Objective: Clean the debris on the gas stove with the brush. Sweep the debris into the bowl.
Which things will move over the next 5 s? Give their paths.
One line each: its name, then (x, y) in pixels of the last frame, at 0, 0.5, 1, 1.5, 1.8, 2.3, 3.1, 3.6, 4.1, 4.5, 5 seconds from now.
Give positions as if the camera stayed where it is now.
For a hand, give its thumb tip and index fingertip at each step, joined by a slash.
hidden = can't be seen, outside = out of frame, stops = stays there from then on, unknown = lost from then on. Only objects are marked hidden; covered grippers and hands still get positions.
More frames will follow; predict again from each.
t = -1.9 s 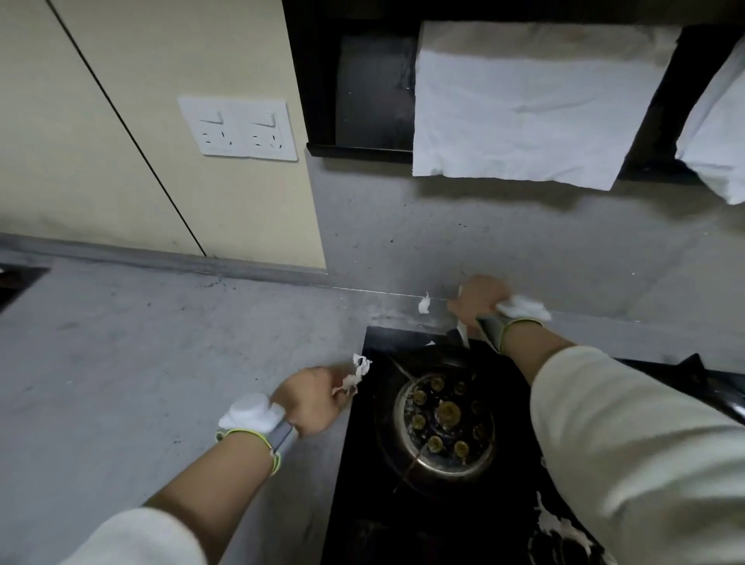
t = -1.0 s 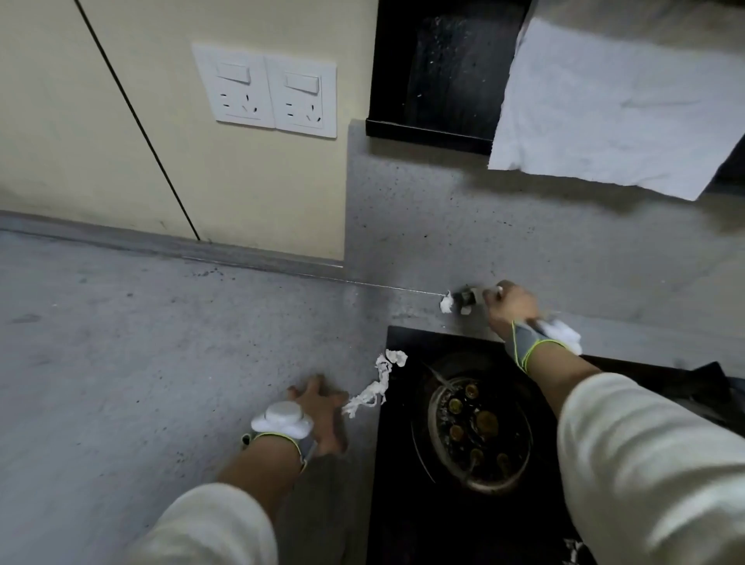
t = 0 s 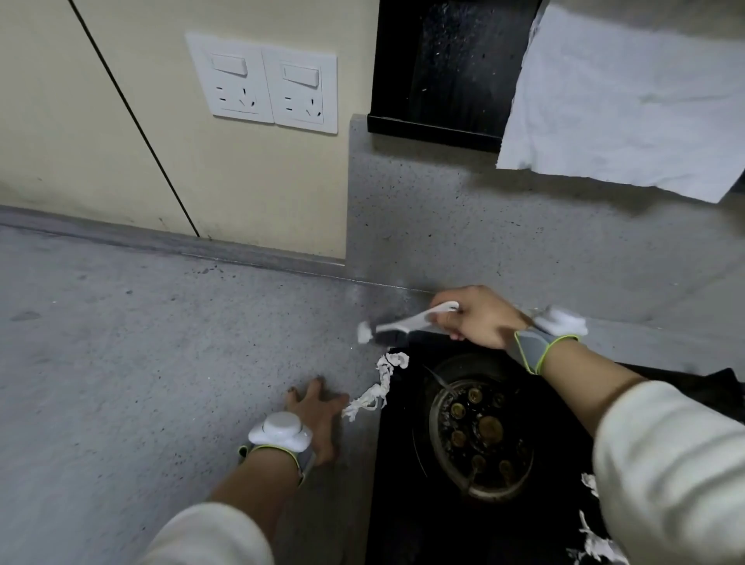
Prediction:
white cleaning brush: (410, 323) (402, 369) (335, 324) (348, 523) (394, 443) outside outside outside outside outside outside
pile of white paper scraps: (377, 386) (370, 397) (366, 445) (356, 497) (352, 493) (347, 556) (358, 541) stops
left hand: (326, 443)/(342, 396) (328, 433)/(331, 388) (274, 515)/(279, 456) (273, 515)/(281, 456) (283, 549)/(294, 496) outside outside outside outside outside outside
right hand: (431, 314)/(434, 322) (413, 364)/(417, 368) (356, 334)/(355, 334) (380, 547)/(368, 521) (407, 471)/(408, 458) outside outside outside outside outside outside

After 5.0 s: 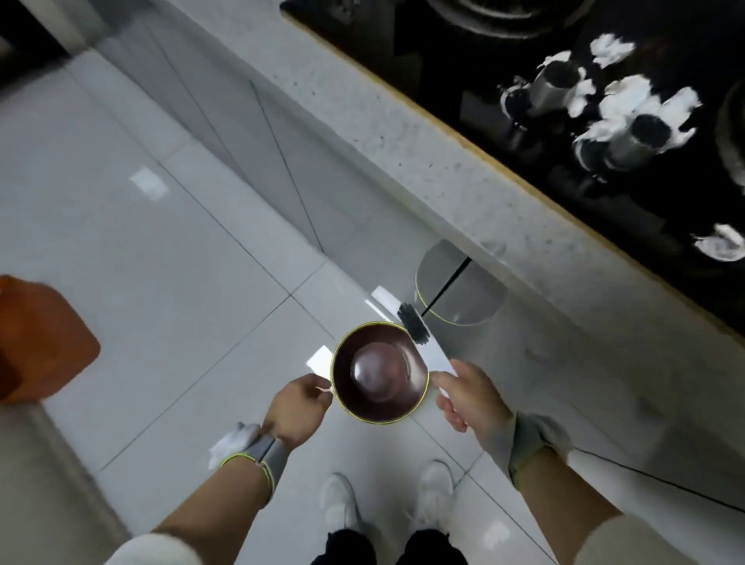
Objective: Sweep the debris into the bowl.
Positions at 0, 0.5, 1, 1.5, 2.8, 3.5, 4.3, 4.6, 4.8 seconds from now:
white cleaning brush: (427, 345) (408, 359) (388, 352) (405, 413) outside outside outside outside (742, 230)
dark red bowl with gold rim: (380, 373) (380, 374) (353, 385) (300, 409) (570, 477) (590, 497) (569, 482) (555, 464) (550, 461)
pile of white paper scraps: outside outside outside outside outside (627, 363) (522, 441) stops
left hand: (326, 395)/(334, 389) (356, 398)/(345, 406) (305, 418)/(309, 416) (161, 537)/(177, 514) outside outside outside outside outside/(491, 564)
right hand: (437, 380)/(444, 384) (415, 380)/(414, 385) (398, 382)/(400, 386) (428, 495)/(436, 508) outside outside outside outside outside

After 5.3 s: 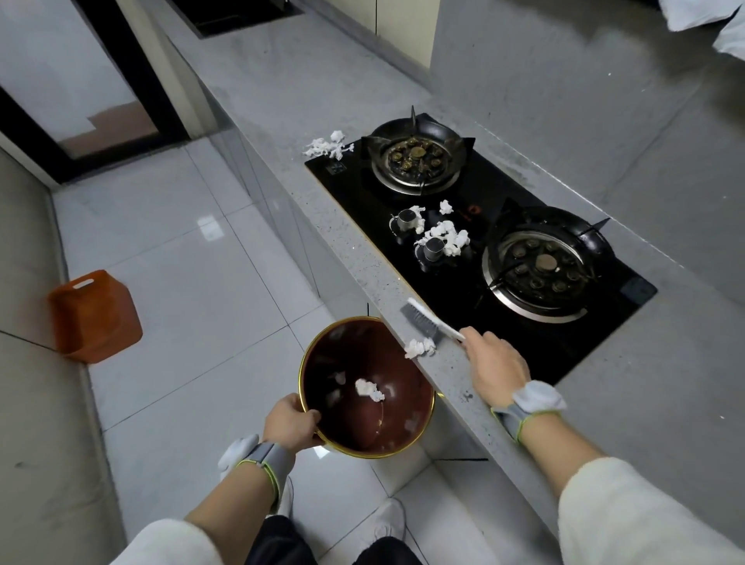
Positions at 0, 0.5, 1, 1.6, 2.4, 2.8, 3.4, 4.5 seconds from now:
white cleaning brush: (433, 322) (394, 361) (437, 289) (462, 229) (406, 243) (421, 223) (435, 192) (411, 268)
dark red bowl with gold rim: (367, 387) (357, 385) (301, 322) (308, 307) (314, 309) (312, 309) (313, 307) (315, 313)
pile of white paper scraps: (443, 237) (443, 237) (443, 237) (443, 237) (410, 229) (405, 217) (414, 200) (355, 240)
left hand: (313, 418)/(316, 412) (306, 414)/(307, 410) (251, 342)/(254, 338) (256, 323)/(259, 320) (264, 326)/(267, 324) (261, 323)/(264, 321) (261, 320)/(265, 317) (265, 328)/(267, 326)
right hand: (473, 354)/(468, 349) (417, 389)/(416, 393) (446, 314)/(447, 317) (466, 256)/(474, 251) (407, 278)/(416, 268) (437, 258)/(436, 248) (447, 218)/(450, 216) (429, 298)/(426, 277)

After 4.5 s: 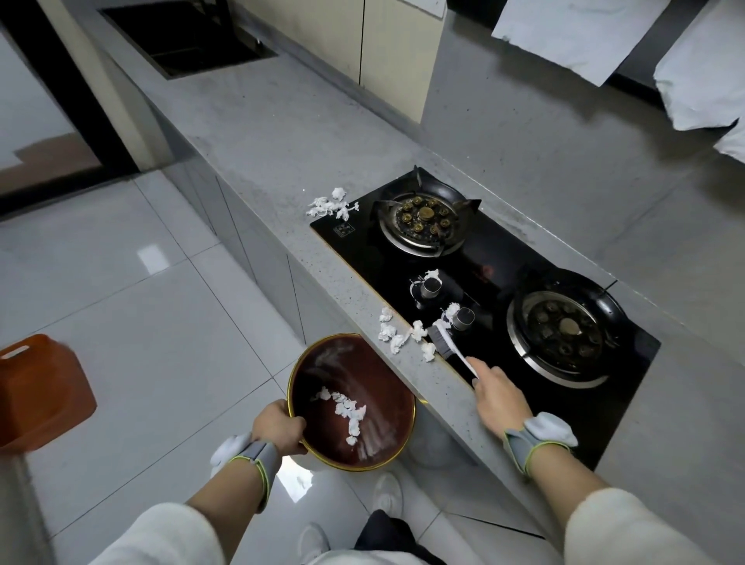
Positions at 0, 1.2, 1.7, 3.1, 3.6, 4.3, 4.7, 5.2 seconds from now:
white cleaning brush: (452, 347) (421, 340) (384, 369) (406, 373) (474, 282) (371, 291) (335, 322) (320, 296)
dark red bowl with gold rim: (352, 402) (348, 395) (351, 400) (348, 397) (328, 376) (302, 350) (289, 338) (261, 318)
pile of white paper scraps: (410, 334) (342, 399) stops
left hand: (300, 427)/(299, 423) (297, 420)/(299, 415) (300, 428)/(300, 422) (296, 426)/(296, 421) (279, 408)/(281, 402) (252, 374)/(254, 370) (238, 355)/(241, 352) (212, 337)/(215, 332)
right hand: (478, 382)/(468, 356) (449, 375)/(437, 349) (420, 394)/(401, 375) (434, 399)/(422, 382) (489, 282)/(491, 290) (396, 303)/(383, 294) (359, 347)/(346, 332) (335, 315)/(328, 304)

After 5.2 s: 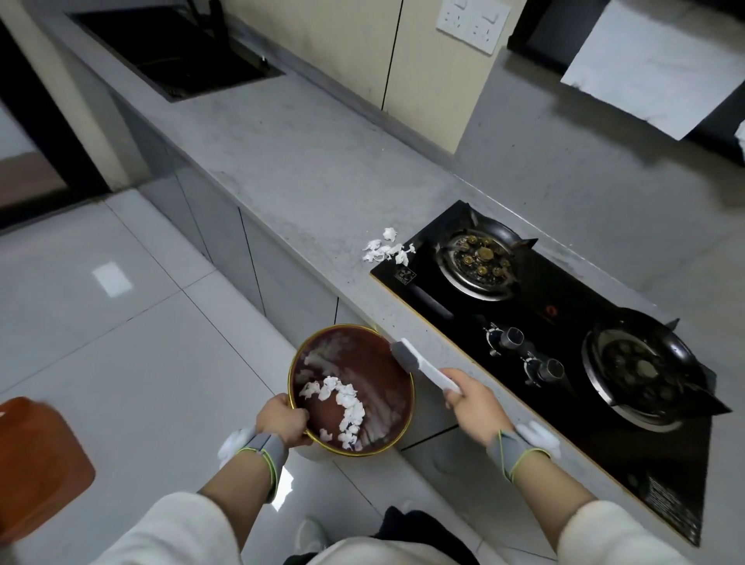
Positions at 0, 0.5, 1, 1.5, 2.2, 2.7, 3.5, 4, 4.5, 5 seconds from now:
white cleaning brush: (424, 366) (432, 273) (398, 252) (340, 299) (365, 260) (349, 353) (512, 504) (509, 511) (431, 483) (422, 484)
dark red bowl with gold rim: (352, 390) (311, 348) (306, 335) (307, 332) (307, 333) (302, 354) (419, 484) (431, 515) (390, 486) (385, 488)
pile of white paper scraps: (388, 249) (388, 249) (373, 254) (386, 490) stops
left hand: (302, 419)/(303, 412) (271, 378)/(272, 373) (269, 357)/(268, 353) (269, 354)/(267, 350) (269, 356)/(268, 350) (262, 392)/(261, 386) (399, 545)/(396, 539) outside (376, 526)/(376, 524) (382, 521)/(380, 524)
right hand: (447, 388)/(433, 375) (442, 292)/(439, 284) (420, 274)/(412, 259) (381, 315)/(354, 296) (397, 272)/(378, 262) (390, 365)/(362, 346) (535, 524)/(532, 524) (525, 545)/(525, 535) (441, 501)/(439, 503) (428, 496)/(424, 493)

